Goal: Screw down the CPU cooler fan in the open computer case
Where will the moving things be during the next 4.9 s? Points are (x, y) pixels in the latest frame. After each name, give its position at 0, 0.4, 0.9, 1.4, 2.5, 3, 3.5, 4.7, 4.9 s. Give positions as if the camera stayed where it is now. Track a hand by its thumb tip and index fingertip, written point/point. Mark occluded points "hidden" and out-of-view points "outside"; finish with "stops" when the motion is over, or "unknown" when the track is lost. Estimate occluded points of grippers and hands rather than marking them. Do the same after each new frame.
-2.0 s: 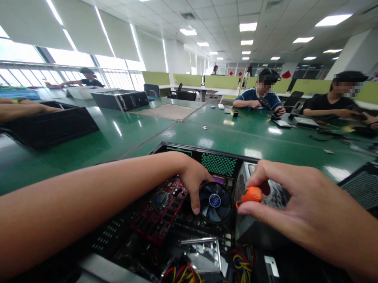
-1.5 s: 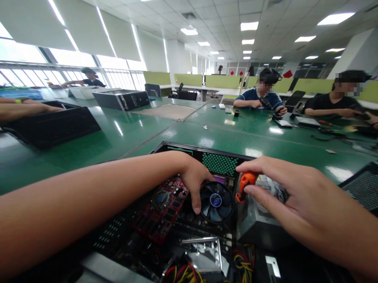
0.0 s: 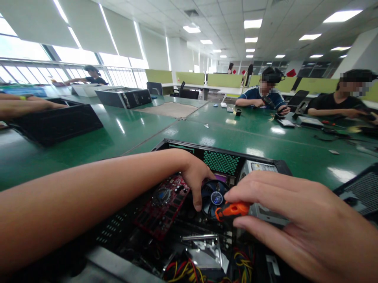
orange and black screwdriver: (229, 211) (228, 211) (229, 215) (235, 218) (253, 184) (252, 184) (250, 183) (249, 185) (251, 192)
right hand: (239, 211)/(223, 213) (252, 232)/(245, 213) (247, 212)/(229, 221) (249, 222)/(237, 230) (268, 200)/(249, 180) (258, 178)/(234, 171) (258, 176)/(236, 170) (260, 183)/(236, 173) (252, 190)/(247, 189)

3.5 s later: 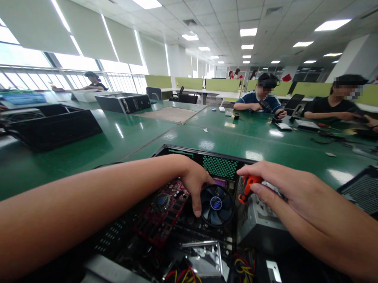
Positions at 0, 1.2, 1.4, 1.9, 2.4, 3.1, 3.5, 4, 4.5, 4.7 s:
orange and black screwdriver: (247, 189) (247, 192) (248, 199) (242, 195) (236, 204) (224, 219) (224, 222) (225, 216) (227, 212) (242, 198)
left hand: (192, 222)/(215, 204) (192, 221)/(215, 202) (192, 221)/(214, 203) (191, 220)/(214, 203) (187, 222)/(210, 205) (192, 219)/(213, 202) (192, 219)/(213, 203) (192, 219)/(213, 203) (189, 218)/(210, 204) (185, 217)/(208, 202)
right hand: (255, 183)/(234, 177) (257, 190)/(234, 181) (250, 196)/(245, 195) (251, 194)/(230, 188) (247, 204)/(228, 193) (246, 214)/(214, 217) (242, 222)/(226, 233) (248, 213)/(216, 223) (270, 234)/(251, 207) (254, 202)/(238, 186)

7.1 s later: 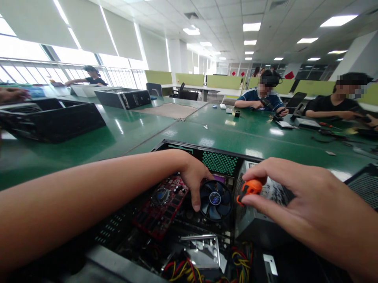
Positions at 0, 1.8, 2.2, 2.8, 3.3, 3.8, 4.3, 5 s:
orange and black screwdriver: (247, 192) hidden (247, 194) (248, 194) (232, 211) (230, 210) stops

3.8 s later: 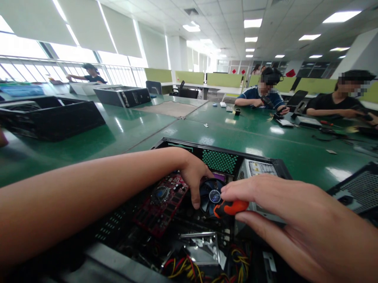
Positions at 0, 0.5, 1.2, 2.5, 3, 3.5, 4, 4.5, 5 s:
orange and black screwdriver: (227, 208) (226, 208) (226, 206) (245, 186) (245, 185) (248, 185) (247, 189) (244, 185) (245, 185)
right hand: (244, 208)/(226, 221) (248, 237)/(243, 221) (247, 200)/(218, 200) (257, 181)/(235, 174) (257, 183)/(237, 178) (259, 182)/(240, 178) (244, 190)/(253, 196) (254, 183)/(231, 175) (256, 182)/(234, 177)

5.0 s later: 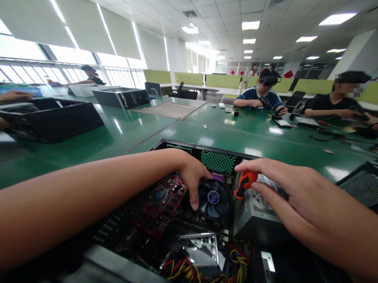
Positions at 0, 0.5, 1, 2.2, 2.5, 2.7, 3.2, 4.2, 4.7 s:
orange and black screwdriver: (243, 185) (232, 206) (224, 210) (225, 211) (249, 188) (248, 183) (244, 187) (250, 192) (241, 199)
right hand: (255, 182)/(233, 177) (249, 207)/(230, 192) (238, 229)/(224, 215) (242, 211)/(221, 220) (266, 191)/(247, 178) (265, 183)/(244, 174) (255, 182)/(235, 179) (246, 186)/(249, 195) unknown

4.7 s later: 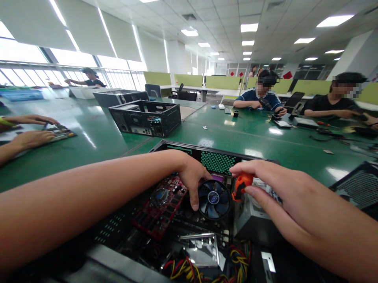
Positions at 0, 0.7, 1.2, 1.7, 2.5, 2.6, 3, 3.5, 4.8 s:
orange and black screwdriver: (239, 197) (224, 209) (223, 207) (224, 206) (233, 226) (231, 219) (225, 212) (224, 206) (243, 181)

